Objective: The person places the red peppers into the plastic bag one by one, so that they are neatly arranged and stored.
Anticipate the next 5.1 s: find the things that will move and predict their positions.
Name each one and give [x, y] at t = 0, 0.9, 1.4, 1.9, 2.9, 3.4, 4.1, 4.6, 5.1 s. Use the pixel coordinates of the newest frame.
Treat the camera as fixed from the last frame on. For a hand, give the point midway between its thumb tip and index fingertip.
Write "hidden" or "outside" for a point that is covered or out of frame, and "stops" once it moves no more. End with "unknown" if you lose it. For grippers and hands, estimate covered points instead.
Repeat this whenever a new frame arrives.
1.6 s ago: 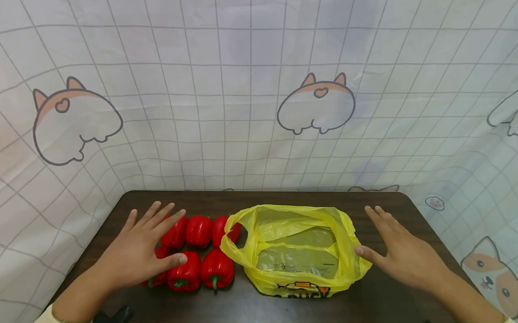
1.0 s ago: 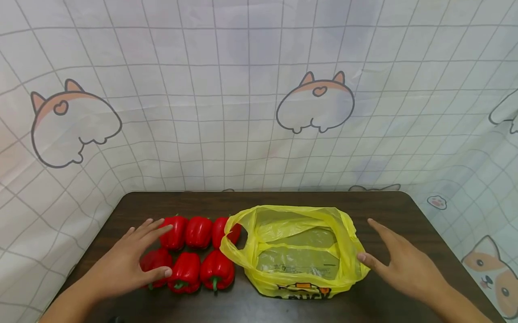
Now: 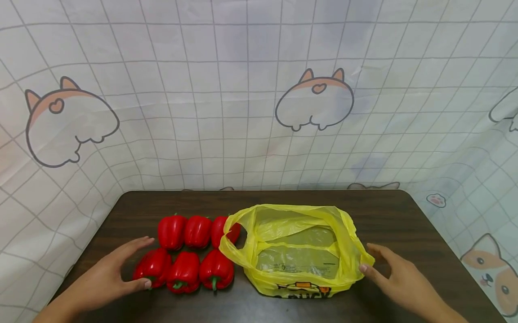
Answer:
red bell pepper: [153, 268] [153, 268] [152, 268] [145, 270] [168, 250] [194, 245] [217, 243] [232, 245] [248, 246]
left hand: [158, 256] [157, 257] [156, 260] [147, 261] [167, 243] [191, 239] [214, 238] [228, 238] [243, 241]

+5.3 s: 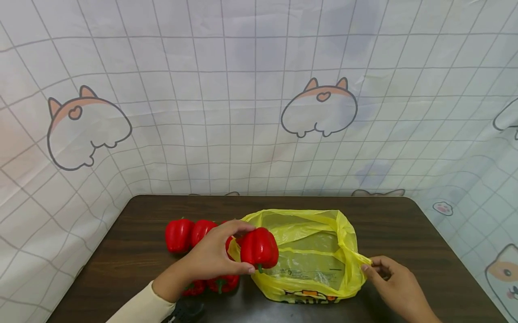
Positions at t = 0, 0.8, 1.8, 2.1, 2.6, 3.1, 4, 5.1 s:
red bell pepper: [259, 249] [276, 250] [278, 259] [277, 260] stops
left hand: [255, 244] [272, 245] [277, 255] [277, 257] [273, 257] [268, 254] [221, 238] [184, 228]

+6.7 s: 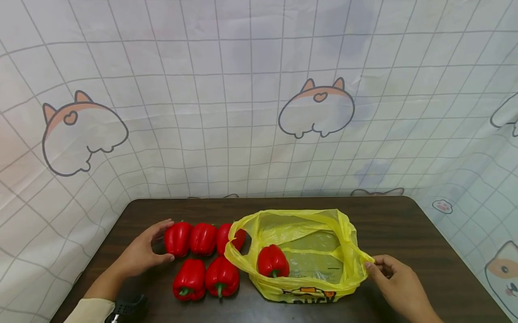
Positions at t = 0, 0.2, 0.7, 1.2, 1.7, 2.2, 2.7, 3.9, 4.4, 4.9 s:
red bell pepper: [178, 239] [178, 239] [175, 234] [180, 225] [197, 221] [224, 227] [237, 228] [267, 229] stops
left hand: [178, 235] [177, 236] [172, 229] [178, 222] [194, 220] [219, 224] [232, 224] [262, 227] stops

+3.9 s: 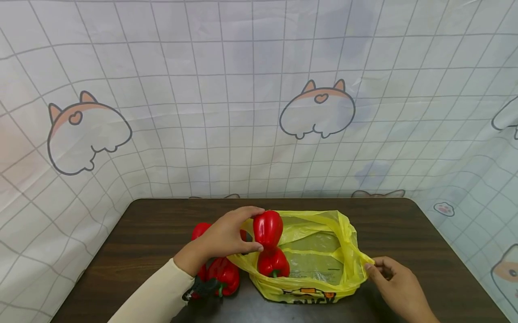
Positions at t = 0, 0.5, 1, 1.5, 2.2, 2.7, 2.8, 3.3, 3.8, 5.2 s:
left hand: [263, 227] [266, 225] [264, 223] [265, 224] [264, 224] [256, 222] [253, 223] [236, 231] [213, 242] [192, 270]

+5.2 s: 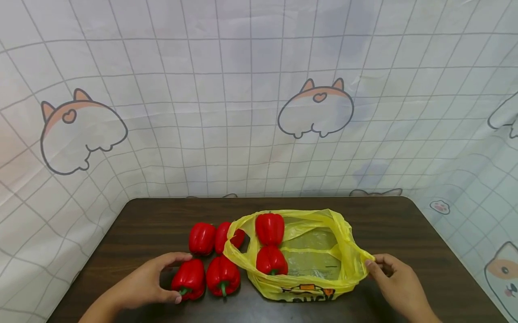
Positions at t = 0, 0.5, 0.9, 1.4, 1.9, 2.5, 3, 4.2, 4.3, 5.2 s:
red bell pepper: [189, 279] [188, 279] [187, 273] [195, 263] [211, 255] [231, 250] [251, 245] [281, 245] [285, 246] [300, 253]
left hand: [190, 271] [190, 273] [189, 268] [196, 259] [210, 252] [232, 246] [251, 242] [281, 240] [285, 241] [301, 248]

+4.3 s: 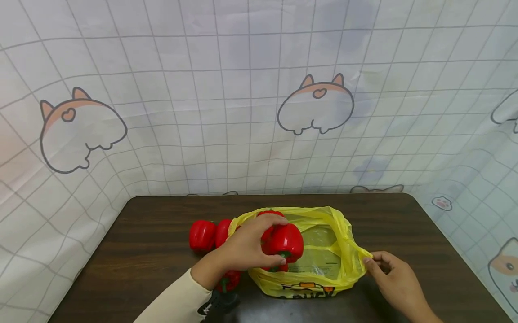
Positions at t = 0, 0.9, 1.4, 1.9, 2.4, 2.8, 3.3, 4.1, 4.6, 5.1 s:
red bell pepper: [285, 243] [300, 250] [304, 255] stops
left hand: [285, 239] [301, 245] [303, 252] [301, 255] [297, 251] [285, 247] [264, 240] [222, 230] [207, 228] [203, 230]

